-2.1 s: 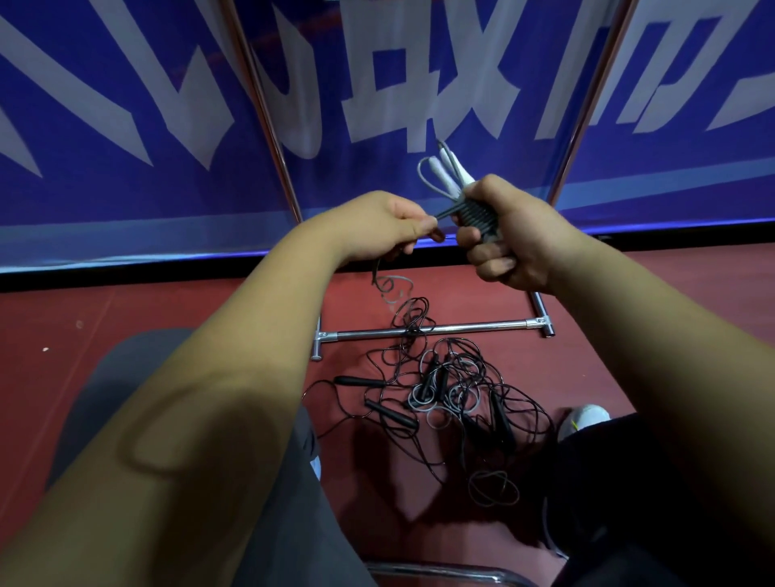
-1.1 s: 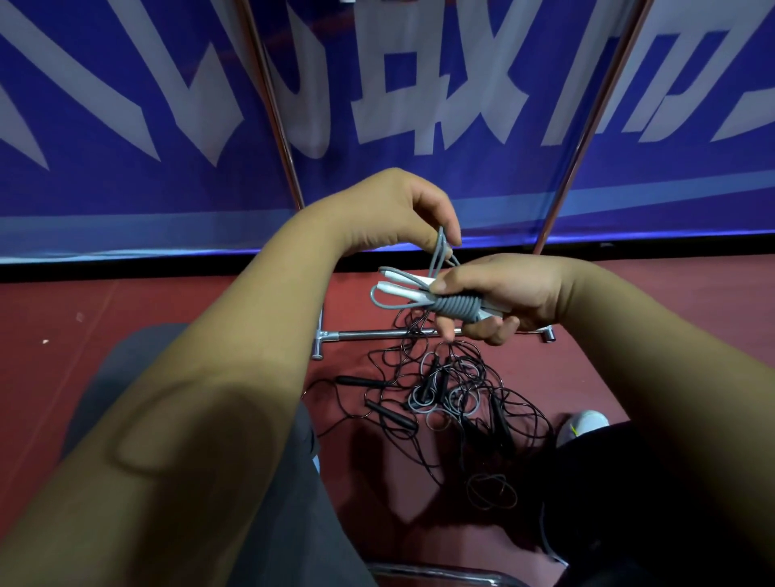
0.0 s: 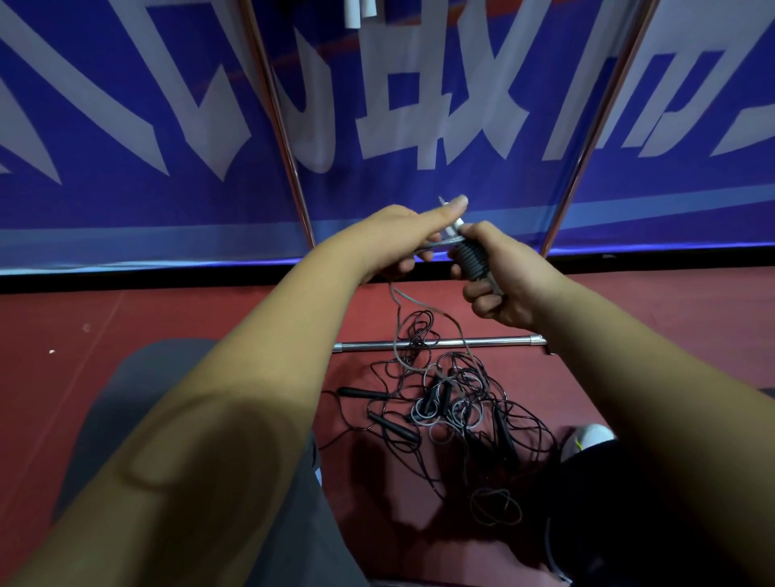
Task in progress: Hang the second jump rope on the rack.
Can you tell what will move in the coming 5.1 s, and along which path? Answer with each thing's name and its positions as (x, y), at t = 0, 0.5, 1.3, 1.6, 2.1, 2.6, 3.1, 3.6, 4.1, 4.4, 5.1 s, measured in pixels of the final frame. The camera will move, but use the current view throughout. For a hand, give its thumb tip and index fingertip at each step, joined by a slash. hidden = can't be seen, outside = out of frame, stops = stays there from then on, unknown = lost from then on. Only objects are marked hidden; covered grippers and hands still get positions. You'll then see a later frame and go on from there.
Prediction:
gray jump rope with white handles: (469, 255) (461, 261) (454, 269) (464, 263) (474, 259) (474, 254) (480, 248) (459, 257) (450, 321) (451, 309) (460, 270)
left hand: (470, 195)/(437, 252) (441, 204)/(436, 229) (427, 210)/(417, 236) (440, 208)/(429, 236) (440, 269)/(437, 283) (436, 261)/(424, 258) (422, 272)/(438, 270) (415, 263)/(407, 279) (435, 270)/(438, 258) (419, 264)/(433, 253) (423, 274)/(408, 280)
right hand: (462, 230)/(455, 257) (450, 233)/(430, 267) (440, 242)/(424, 270) (452, 242)/(440, 264) (463, 234)/(456, 258) (463, 231)/(456, 252) (470, 226)/(462, 244) (446, 237)/(439, 254) (427, 311)/(412, 320) (430, 297)/(435, 308) (450, 231)/(440, 265)

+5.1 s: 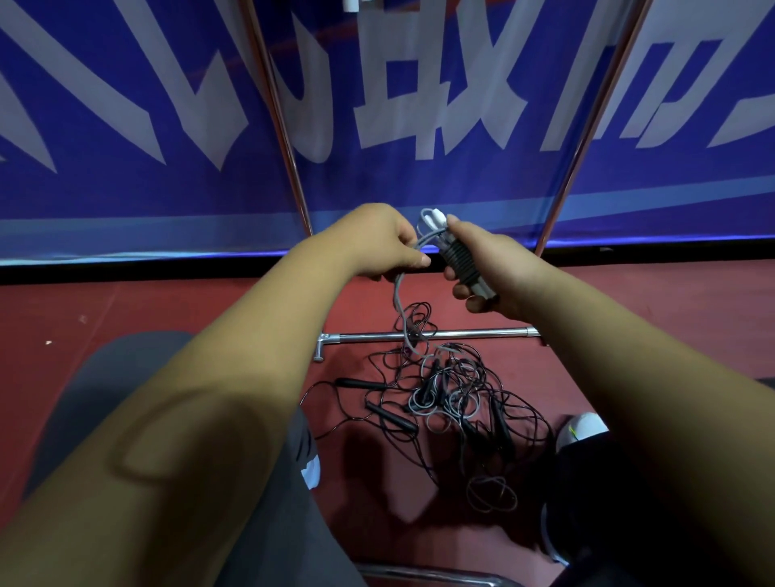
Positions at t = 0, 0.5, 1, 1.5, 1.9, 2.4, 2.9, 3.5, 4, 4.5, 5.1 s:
gray jump rope with white handles: (458, 257) (463, 257) (460, 251) (457, 256) (450, 296) (461, 276) (468, 264) (468, 256) (473, 250) (456, 278) (461, 294)
left hand: (421, 260)/(406, 266) (418, 274)/(418, 268) (413, 274)/(409, 278) (418, 240)/(413, 253) (428, 252)/(443, 238) (414, 261)/(423, 243) (433, 241)/(431, 256) (409, 248)/(413, 257) (418, 267)/(422, 258) (409, 265)/(412, 265) (420, 270)/(435, 256)
right hand: (448, 217)/(438, 252) (457, 232)/(448, 253) (451, 226)/(445, 249) (443, 234)/(407, 264) (424, 281)/(424, 300) (444, 241)/(440, 266) (455, 225)/(449, 257) (458, 223)/(449, 250) (464, 220)/(460, 246) (438, 256)/(415, 289) (439, 263)/(442, 287)

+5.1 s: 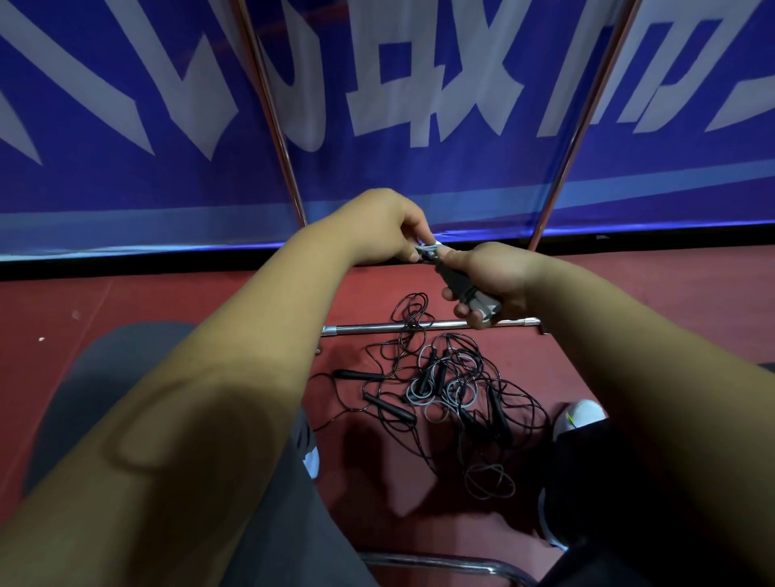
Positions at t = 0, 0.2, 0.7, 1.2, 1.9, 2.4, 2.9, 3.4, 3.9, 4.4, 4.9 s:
gray jump rope with white handles: (458, 282) (458, 272) (464, 251) (461, 250) (449, 305) (456, 271) (463, 261) (465, 259) (452, 268) (453, 304) (457, 298)
left hand: (416, 259)/(431, 244) (408, 267)/(414, 251) (433, 221)/(433, 245) (414, 258)/(410, 253) (417, 261)/(427, 250) (420, 272)/(409, 265) (436, 225)/(427, 240) (426, 245)/(429, 249) (408, 273)/(411, 270) (412, 272)/(423, 265) (422, 260)/(442, 248)
right hand: (435, 251)/(439, 276) (443, 239)/(438, 267) (457, 215)/(444, 243) (442, 213)/(436, 247) (414, 281)/(411, 304) (431, 229)/(421, 260) (450, 217)/(439, 252) (451, 215)/(435, 254) (432, 235)/(426, 269) (418, 274)/(396, 320) (418, 272)/(422, 289)

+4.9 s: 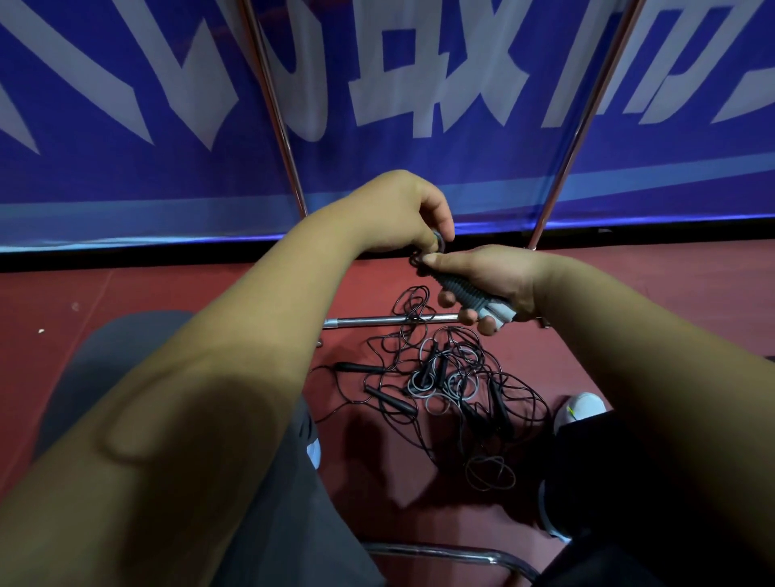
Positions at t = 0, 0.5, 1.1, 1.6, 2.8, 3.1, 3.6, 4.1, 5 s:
gray jump rope with white handles: (461, 289) (464, 272) (462, 259) (464, 255) (462, 247) (464, 247) (466, 258) (467, 265) (449, 254)
left hand: (426, 250)/(447, 238) (435, 255)/(440, 235) (428, 254)/(425, 249) (417, 210)/(409, 214) (414, 218)/(435, 208) (425, 215)/(424, 206) (428, 213)/(435, 209) (436, 221)/(448, 214) (417, 161)/(411, 167)
right hand: (422, 262)/(426, 280) (444, 218)/(437, 256) (447, 206)/(432, 231) (450, 206)/(438, 238) (453, 203)/(432, 226) (452, 206)/(431, 230) (446, 212)/(439, 246) (449, 218)/(441, 249) (437, 206)/(429, 230)

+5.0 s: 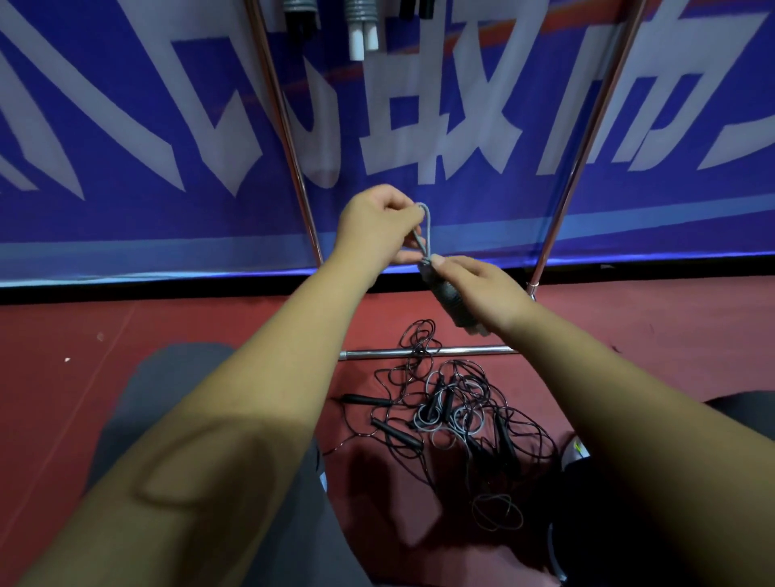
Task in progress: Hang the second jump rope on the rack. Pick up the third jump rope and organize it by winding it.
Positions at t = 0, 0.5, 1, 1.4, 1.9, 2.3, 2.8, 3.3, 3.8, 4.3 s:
gray jump rope with white handles: (448, 294) (451, 262) outside outside outside outside stops
black jump rope: (397, 433) (397, 433) (397, 433) (397, 433) (397, 433) (397, 433) (397, 433) (402, 417) (397, 381) (425, 366)
left hand: (418, 214)/(413, 219) (437, 161)/(432, 167) outside outside outside (442, 35)/(464, 25) (404, 311)/(413, 311) (396, 404)/(394, 390) (399, 342)/(400, 334) (422, 225)/(422, 213)
right hand: (435, 253)/(429, 273) (436, 208)/(437, 217) outside outside outside (512, 19)/(504, 22) (444, 315)/(443, 328) (437, 414)/(437, 426) (427, 360)/(422, 363) (432, 267)/(432, 283)

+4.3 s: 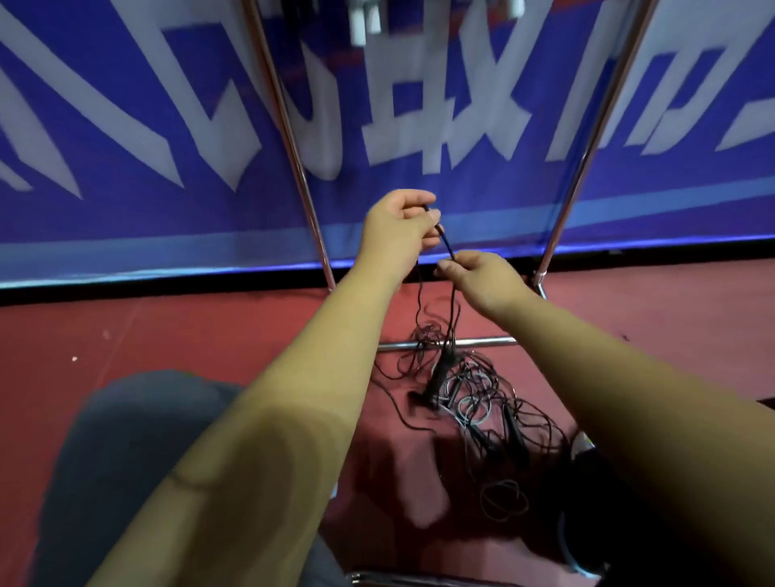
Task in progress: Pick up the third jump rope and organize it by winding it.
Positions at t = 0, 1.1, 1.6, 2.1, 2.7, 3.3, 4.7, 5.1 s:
black jump rope: (438, 369) (465, 474) (434, 343) (457, 317) (454, 318) (462, 299) (516, 248) (509, 302)
left hand: (430, 220)/(430, 207) outside/(386, 11) (428, 310)/(451, 298) (451, 261)/(455, 254) (415, 230)/(430, 244) (390, 217)/(415, 250) (443, 320)/(462, 316) (437, 252)/(442, 256)
right hand: (442, 263)/(441, 278) (452, 301)/(447, 310) (496, 214)/(476, 243) (484, 273)/(464, 277) (436, 304)/(423, 292) (429, 293)/(429, 290) (487, 224)/(484, 222) (471, 289)/(455, 287)

